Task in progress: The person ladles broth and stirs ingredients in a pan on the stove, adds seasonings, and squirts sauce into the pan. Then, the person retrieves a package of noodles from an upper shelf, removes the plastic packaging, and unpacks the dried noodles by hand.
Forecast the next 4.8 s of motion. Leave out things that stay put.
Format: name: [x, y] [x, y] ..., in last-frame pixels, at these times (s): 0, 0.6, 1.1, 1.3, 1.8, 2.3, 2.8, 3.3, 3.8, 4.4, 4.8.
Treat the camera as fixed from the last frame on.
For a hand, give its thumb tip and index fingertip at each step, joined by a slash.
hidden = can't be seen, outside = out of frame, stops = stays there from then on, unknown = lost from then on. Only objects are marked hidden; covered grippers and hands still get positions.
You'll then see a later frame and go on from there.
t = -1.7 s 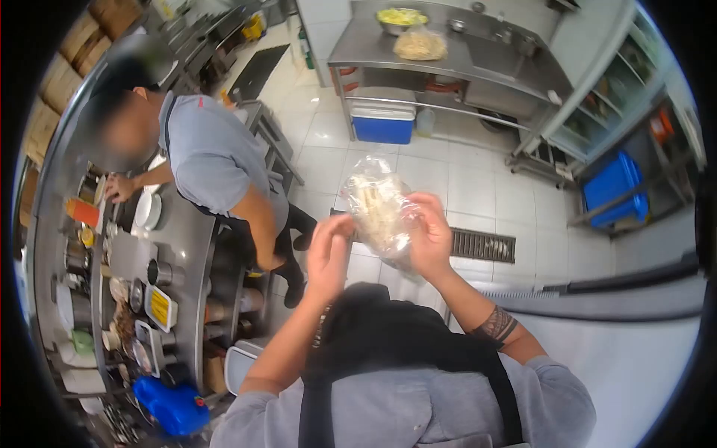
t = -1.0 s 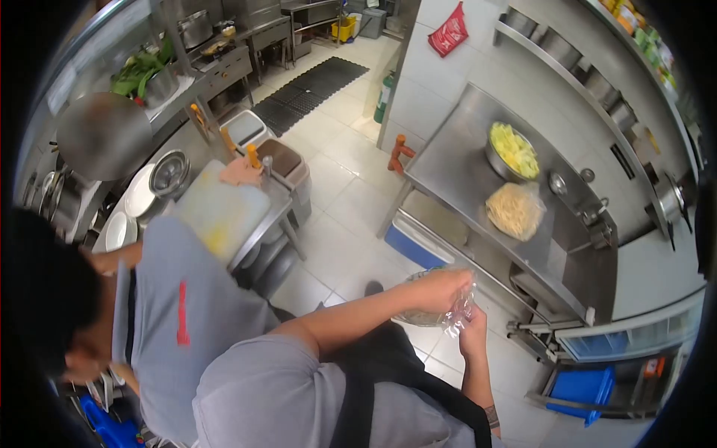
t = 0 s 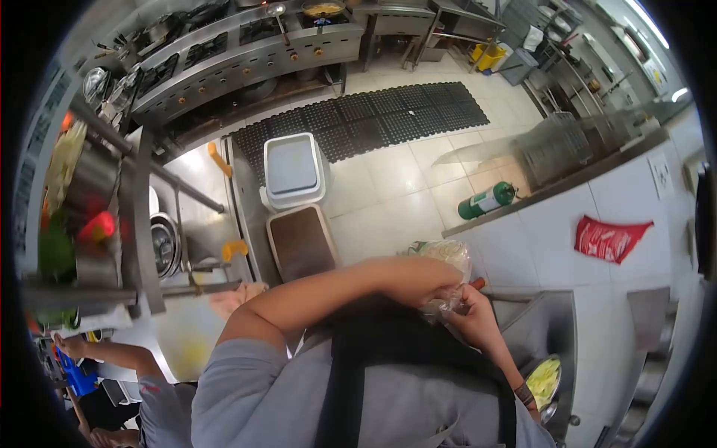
clear plastic noodle bag with green print: [439, 272] [434, 72] [361, 22] [335, 8] [272, 5] [226, 16] [160, 67] [141, 96] [170, 128] [186, 141] [181, 145]
left hand: [444, 298]/[441, 294] [462, 97]/[460, 97] [381, 29]/[375, 26] [343, 13]/[340, 12] outside [243, 4]/[242, 4] [165, 61]/[150, 72] [152, 76]/[149, 74] [191, 177]/[191, 180] [211, 191]/[211, 194] [197, 145]/[196, 157]
right hand: [440, 310]/[447, 304] [476, 119]/[474, 112] [400, 37]/[399, 32] [358, 15]/[358, 12] outside [251, 2]/outside [167, 56]/[172, 53] [153, 79]/[139, 89] [170, 117]/[167, 119] [185, 127]/[181, 129] [168, 139]/[167, 145]

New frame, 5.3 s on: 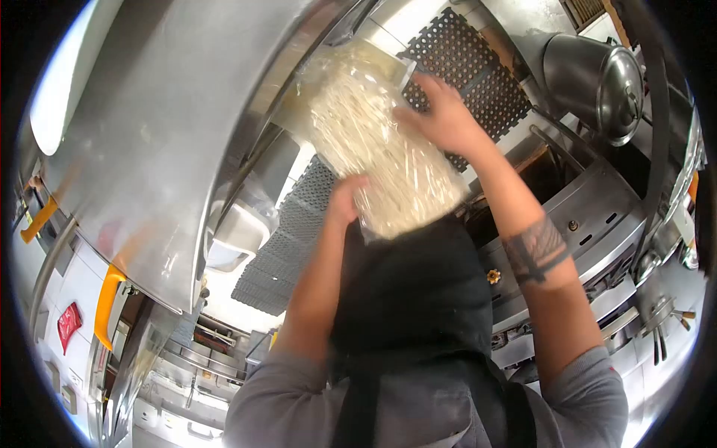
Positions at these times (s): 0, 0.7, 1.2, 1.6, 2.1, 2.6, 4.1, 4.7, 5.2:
clear plastic noodle bag with green print: [379, 151] [344, 93] [368, 144] [404, 190] [379, 186] [232, 288] hidden hidden hidden
sheet of dried white noodles: hidden [338, 78] [340, 91] [340, 91] [340, 91] [340, 91] [352, 91] [340, 105] [358, 110]
left hand: [367, 183]/[371, 170] [321, 108]/[334, 105] [351, 150]/[364, 144] [350, 140]/[348, 129] [369, 223]/[366, 186] [229, 296]/[219, 286] [322, 114]/[310, 120] [321, 109]/[318, 105] [305, 125]/[324, 128]
right hand: [400, 115]/[418, 74] [339, 115]/[348, 115] [385, 141]/[379, 138] [462, 228]/[448, 228] [396, 177]/[387, 174] [352, 213]/[343, 215] [331, 136]/[334, 123] [320, 130]/[329, 109] [377, 121]/[373, 108]

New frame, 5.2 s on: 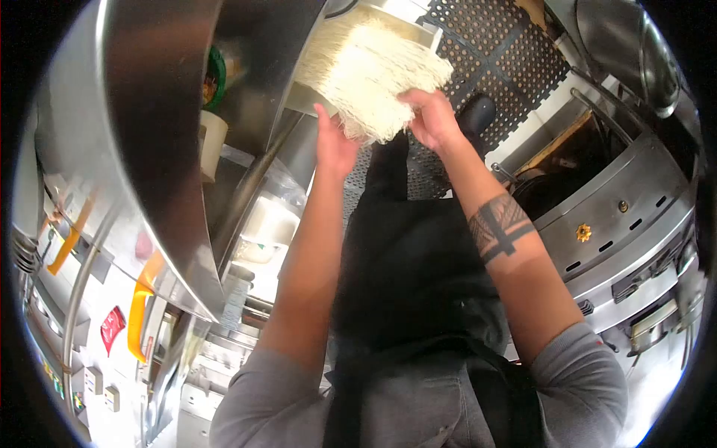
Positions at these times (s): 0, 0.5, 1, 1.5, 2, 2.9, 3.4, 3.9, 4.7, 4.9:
sheet of dried white noodles: [379, 84] [388, 79] [430, 97] [454, 130] [452, 147] [448, 178] [441, 184] [444, 185] [449, 179] [444, 171]
translucent plastic noodle bin: [353, 54] [353, 54] [353, 54] [353, 54] [353, 54] [353, 54] [353, 54] [353, 54] [353, 54] [382, 71]
left hand: [322, 106]/[346, 107] [306, 98]/[341, 94] [331, 80]/[343, 95] [394, 107]/[405, 100] [375, 117]/[390, 110] [365, 115]/[378, 116] [348, 121]/[362, 118] [375, 124]/[384, 121] [355, 131]/[349, 118] [343, 122]/[334, 109]
right hand: [402, 94]/[396, 79] [398, 97]/[391, 93] [452, 121]/[448, 106] [496, 147]/[483, 129] [512, 169]/[497, 143] [509, 207]/[495, 176] [503, 209]/[490, 177] [498, 210]/[485, 180] [500, 200]/[487, 173] [494, 191]/[481, 165]

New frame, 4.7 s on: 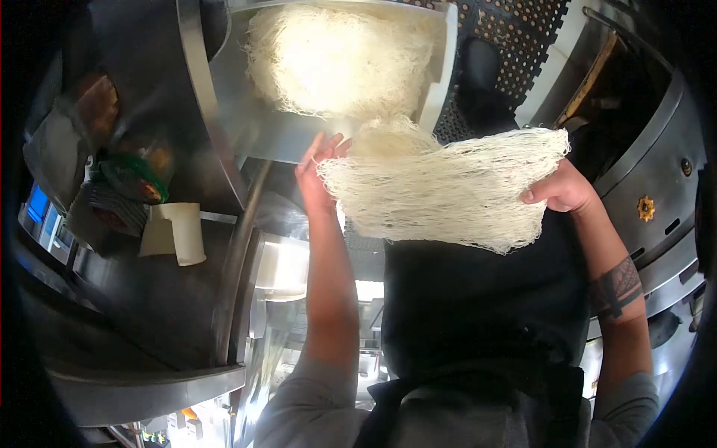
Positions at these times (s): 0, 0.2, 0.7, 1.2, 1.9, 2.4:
sheet of dried white noodles: [446, 188] [441, 175] [434, 174] [353, 112] [454, 147] [459, 148]
translucent plastic noodle bin: [334, 76] [318, 72] [316, 63] [261, 37] [267, 57] hidden
left hand: [329, 150]/[322, 133] [313, 142]/[306, 127] [296, 132]/[296, 120] [248, 115]/[263, 94] [312, 92]/[239, 82] [248, 114]/[237, 118]
right hand: [528, 197]/[506, 157] [518, 184]/[495, 147] [515, 181]/[494, 143] [452, 98]/[421, 77] [544, 165]/[512, 127] [546, 161]/[515, 127]

